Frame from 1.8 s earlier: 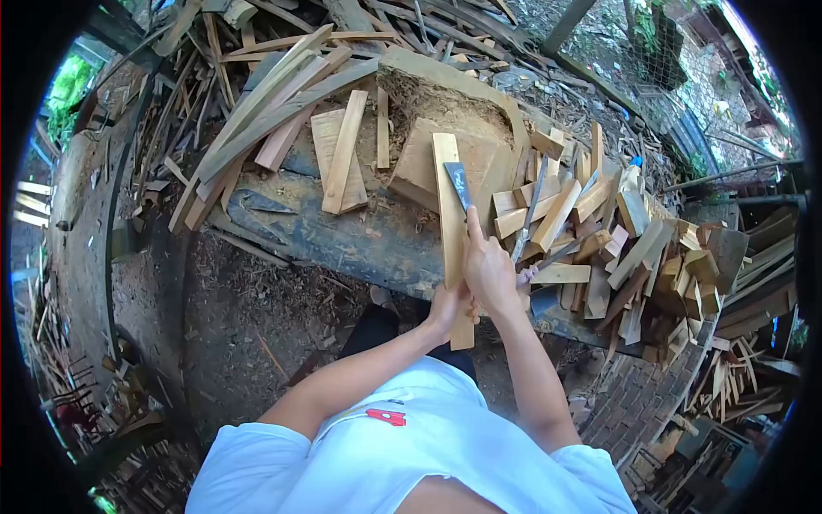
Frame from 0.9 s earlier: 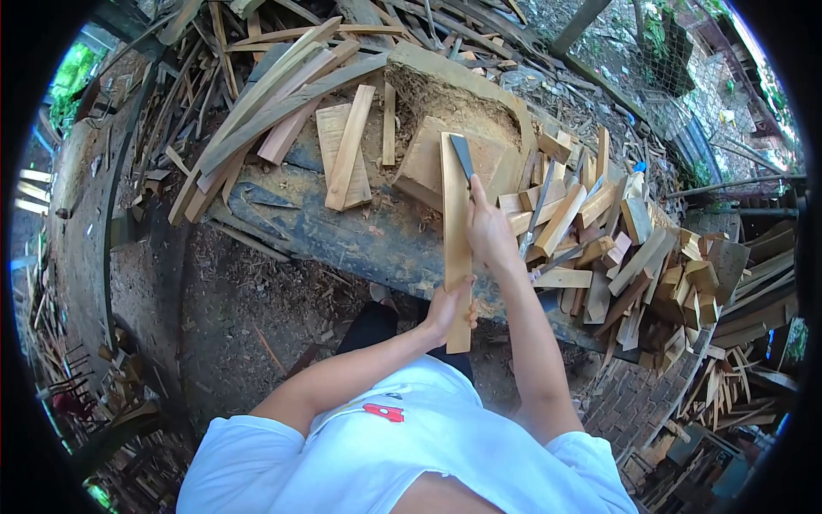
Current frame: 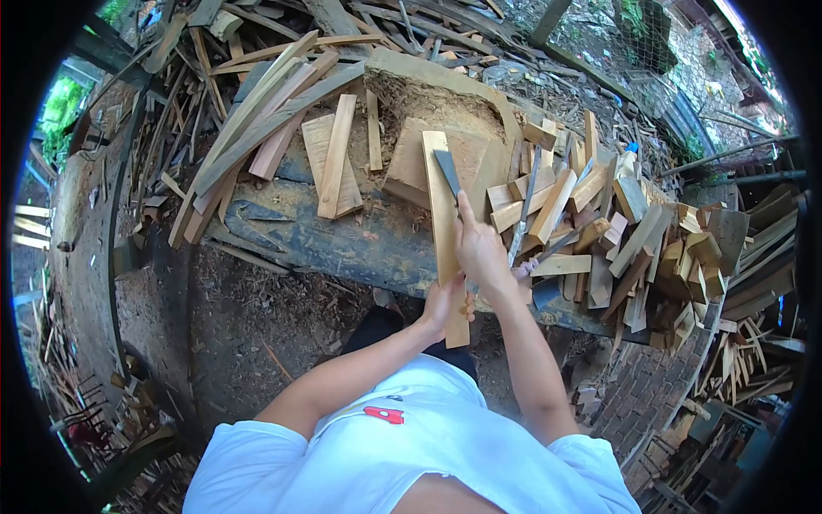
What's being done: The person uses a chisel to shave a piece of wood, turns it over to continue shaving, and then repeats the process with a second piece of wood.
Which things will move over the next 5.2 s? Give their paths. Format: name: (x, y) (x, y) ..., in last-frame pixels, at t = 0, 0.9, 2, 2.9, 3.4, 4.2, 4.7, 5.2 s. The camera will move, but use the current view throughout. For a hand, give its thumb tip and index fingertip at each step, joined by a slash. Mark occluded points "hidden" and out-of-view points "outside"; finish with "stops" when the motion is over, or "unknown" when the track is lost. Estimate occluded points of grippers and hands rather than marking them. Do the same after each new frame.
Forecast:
wide-bladed chisel with dark handle: (459, 195) (456, 203) (461, 197) (452, 181) (458, 202) (456, 179) stops
right hand: (458, 223)/(467, 196) (456, 234)/(463, 206) (464, 223)/(470, 197) (453, 205)/(459, 179) (459, 229)/(464, 200) (459, 201)/(464, 176) (460, 203)/(466, 179) (457, 211)/(464, 185)

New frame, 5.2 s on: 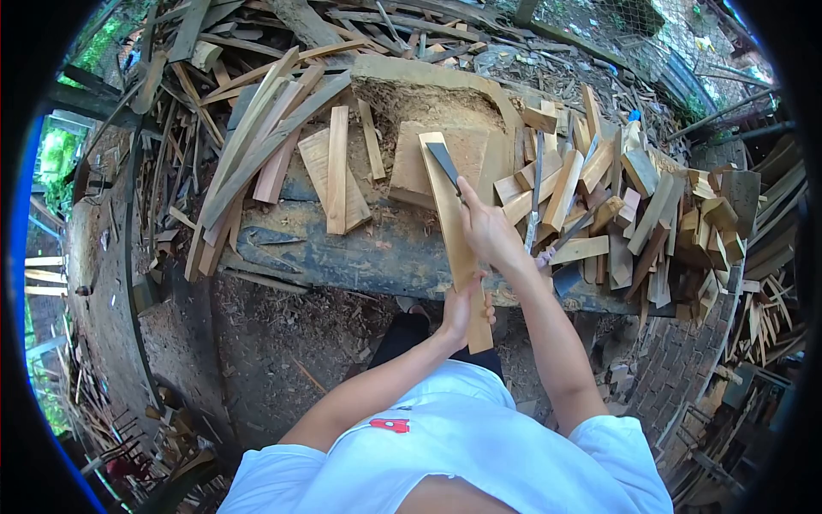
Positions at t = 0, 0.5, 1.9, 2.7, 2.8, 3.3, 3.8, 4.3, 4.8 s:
left hand: (477, 276)/(485, 277) (477, 272)/(485, 280) (477, 276)/(484, 277) (474, 273)/(482, 277) (474, 274)/(482, 277) (470, 277)/(478, 277) (465, 276)/(473, 280) (461, 275)/(468, 280) (462, 268)/(469, 276)
right hand: (464, 213)/(467, 185) (455, 197)/(458, 169) (469, 199)/(473, 172) (466, 196)/(469, 166) (469, 201)/(472, 170) (468, 216)/(471, 187) (463, 193)/(465, 171) (469, 196)/(467, 169) (464, 223)/(466, 191)

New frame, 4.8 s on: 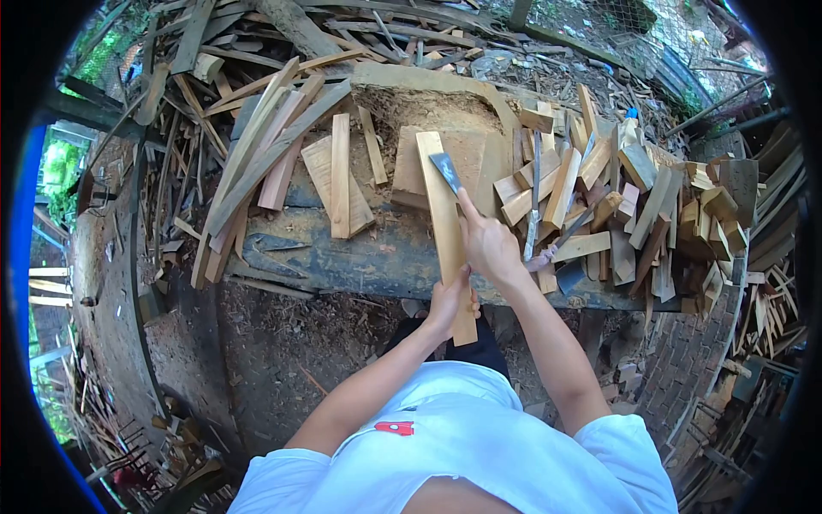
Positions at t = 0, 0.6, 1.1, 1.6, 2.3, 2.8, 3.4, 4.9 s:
wide-bladed chisel with dark handle: (459, 191) (453, 166) (451, 164) (454, 169) (453, 170) (447, 153) (455, 189) (455, 190)
right hand: (465, 221)/(466, 190) (457, 188)/(456, 161) (456, 184)/(459, 161) (462, 193)/(463, 170) (460, 195)/(459, 176) (449, 170)/(451, 152) (464, 217)/(461, 190) (460, 218)/(461, 193)

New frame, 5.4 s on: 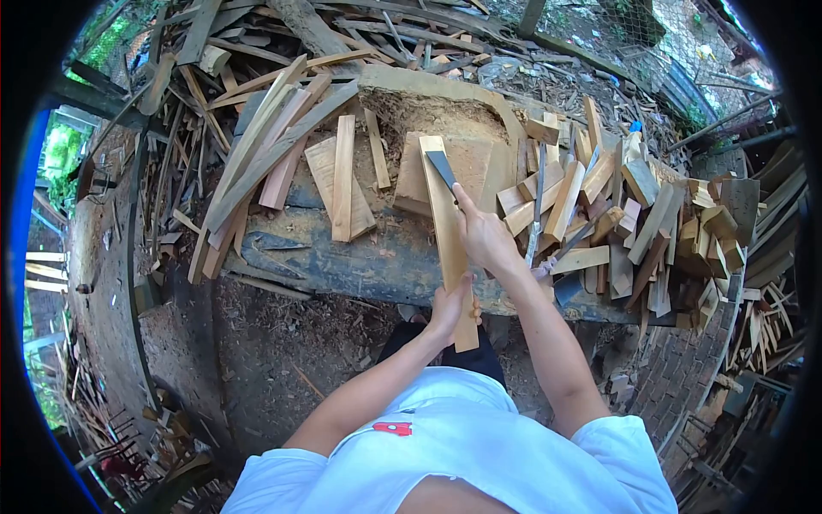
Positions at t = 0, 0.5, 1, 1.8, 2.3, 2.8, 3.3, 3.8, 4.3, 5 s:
long pale squared wood piece: (451, 242) (448, 242) (450, 243) (450, 242) (448, 240) (446, 238) (446, 239) (444, 238) (436, 239) (433, 237)
wide-bladed chisel with dark handle: (453, 188) (454, 200) (454, 195) (450, 179) (450, 164) (453, 194) (454, 195) (455, 194) (471, 186) (437, 163)
right hand: (459, 215)/(460, 188) (458, 228)/(461, 199) (459, 221)/(461, 193) (457, 201)/(458, 177) (452, 181)/(455, 161) (459, 222)/(459, 194) (461, 224)/(459, 196) (459, 220)/(460, 194) (468, 195)/(469, 179) (445, 190)/(446, 163)

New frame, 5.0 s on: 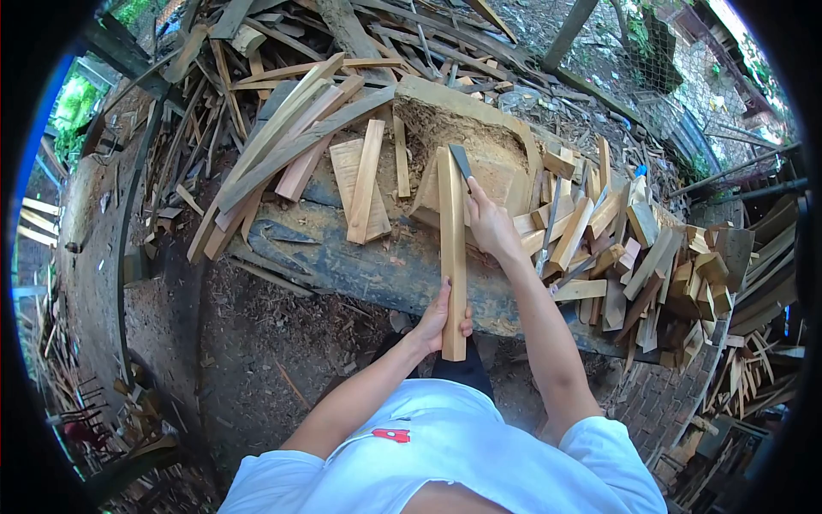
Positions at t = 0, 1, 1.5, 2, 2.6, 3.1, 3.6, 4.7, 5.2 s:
wide-bladed chisel with dark handle: (469, 181) (467, 207) (467, 190) (469, 176) (471, 183) (465, 172) (466, 184) (461, 186) (487, 197)
right hand: (473, 208)/(476, 182) (471, 238)/(474, 212) (468, 214)/(471, 189) (469, 197)/(472, 176) (475, 204)/(474, 186) (469, 193)/(468, 178) (471, 204)/(472, 183) (464, 209)/(467, 185) (485, 212)/(488, 192)

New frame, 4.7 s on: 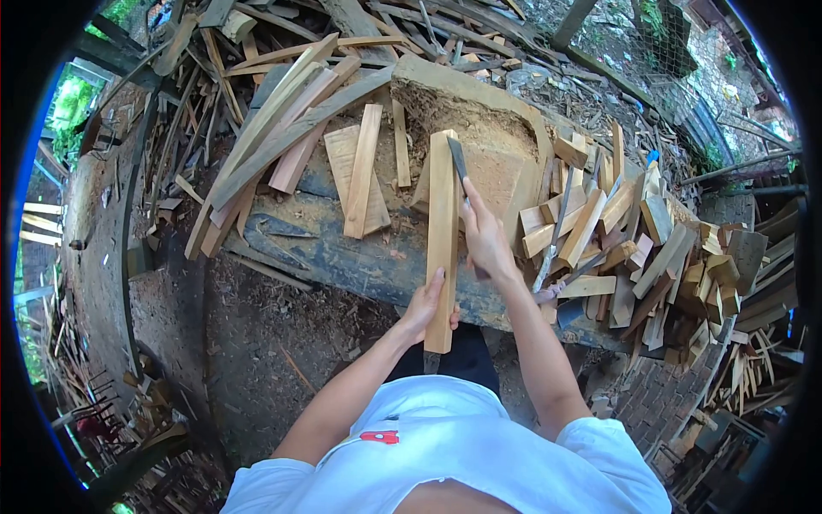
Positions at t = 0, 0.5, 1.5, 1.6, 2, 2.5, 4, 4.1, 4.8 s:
long pale squared wood piece: (442, 240) (449, 247) (452, 258) (452, 260) (454, 259) (465, 257) (467, 250) stops
wide-bladed chisel with dark handle: (464, 181) (492, 194) (481, 270) (492, 269) (479, 271) (483, 236) (479, 191) (481, 205) (485, 213)
left hand: (438, 269)/(453, 295) (452, 281)/(461, 294) (437, 286)/(470, 297) (438, 287)/(471, 298) (445, 287)/(471, 308) (463, 289)/(478, 305) (466, 286)/(476, 299) stops
right hand: (467, 207)/(471, 179) (490, 211)/(493, 187) (479, 312)/(492, 275) (490, 306)/(505, 272) (479, 308)/(494, 273) (487, 269)/(500, 232) (480, 219)/(493, 188) (485, 232)/(496, 200) (490, 239)/(499, 206)

